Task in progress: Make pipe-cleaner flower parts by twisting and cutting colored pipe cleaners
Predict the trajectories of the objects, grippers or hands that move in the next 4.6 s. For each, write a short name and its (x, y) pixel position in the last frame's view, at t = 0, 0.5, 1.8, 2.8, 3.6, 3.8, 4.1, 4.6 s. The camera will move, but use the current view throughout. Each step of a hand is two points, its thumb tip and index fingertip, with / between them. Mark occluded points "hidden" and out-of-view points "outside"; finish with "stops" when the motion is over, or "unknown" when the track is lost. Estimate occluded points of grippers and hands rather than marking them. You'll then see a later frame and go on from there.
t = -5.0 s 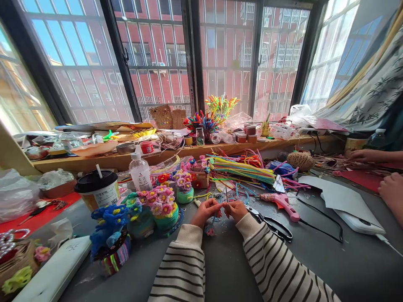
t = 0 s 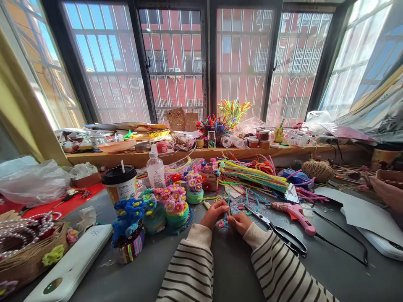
right hand: (228, 216)/(233, 235) (226, 216)/(233, 236) (229, 213)/(235, 232) (225, 215)/(234, 233) (230, 214)/(234, 227) stops

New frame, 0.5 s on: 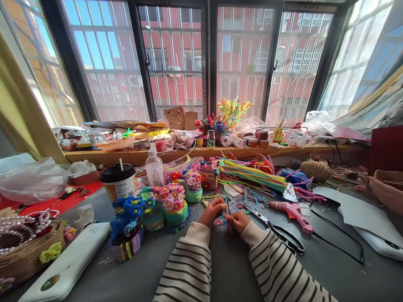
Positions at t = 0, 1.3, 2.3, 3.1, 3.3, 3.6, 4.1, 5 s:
right hand: (225, 214)/(231, 233) (228, 211)/(233, 229) (223, 213)/(232, 231) (229, 212)/(233, 225) (229, 210)/(233, 223) (230, 212)/(230, 224) (226, 213)/(232, 225) (226, 212)/(234, 224)

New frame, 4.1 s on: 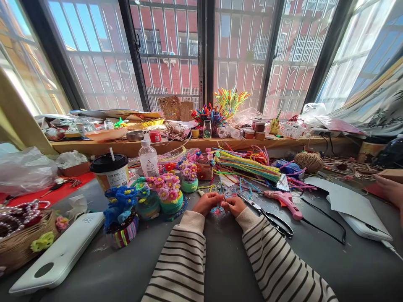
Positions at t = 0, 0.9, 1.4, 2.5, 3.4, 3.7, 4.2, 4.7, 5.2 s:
right hand: (221, 202)/(226, 213) (220, 202)/(228, 212) (220, 200)/(226, 212) (222, 198)/(226, 211) (220, 199)/(227, 210) (223, 197)/(225, 210) (221, 198)/(228, 209) (221, 195)/(227, 209) (222, 193)/(226, 208)

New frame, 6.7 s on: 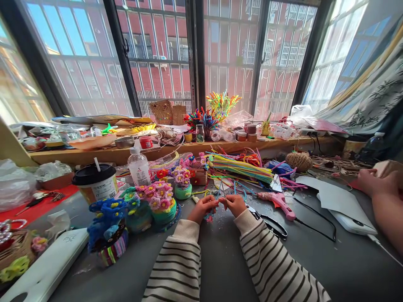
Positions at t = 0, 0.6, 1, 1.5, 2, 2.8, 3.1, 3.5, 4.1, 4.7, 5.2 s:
right hand: (219, 197)/(226, 210) (223, 193)/(228, 207) (222, 198)/(220, 214) (219, 204)/(218, 216) (218, 202)/(222, 214) (218, 202)/(221, 214) (216, 205)/(219, 216) (217, 204)/(219, 215) (217, 203)/(219, 217) (215, 205)/(222, 215) (218, 204)/(223, 215)

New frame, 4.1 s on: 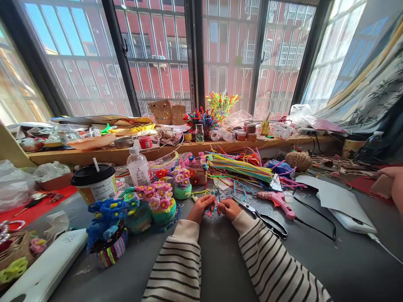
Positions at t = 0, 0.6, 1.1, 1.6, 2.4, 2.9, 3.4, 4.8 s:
blue and pink pipe-cleaner flower sprig with dark stem: (215, 206) (216, 205) (217, 205) (218, 204) (220, 197) (227, 198) (217, 200) (215, 200)
left hand: (215, 197)/(215, 205) (216, 198)/(216, 202) (216, 199)/(215, 202) (218, 200)/(216, 203) (216, 197)/(215, 198) (220, 203)/(221, 204) (211, 193)/(209, 191) (213, 197)/(213, 201)
right hand: (218, 203)/(220, 217) (215, 205)/(222, 215) (218, 204)/(223, 215) (219, 201)/(225, 213) (221, 196)/(220, 198) (231, 189)/(231, 192) unknown

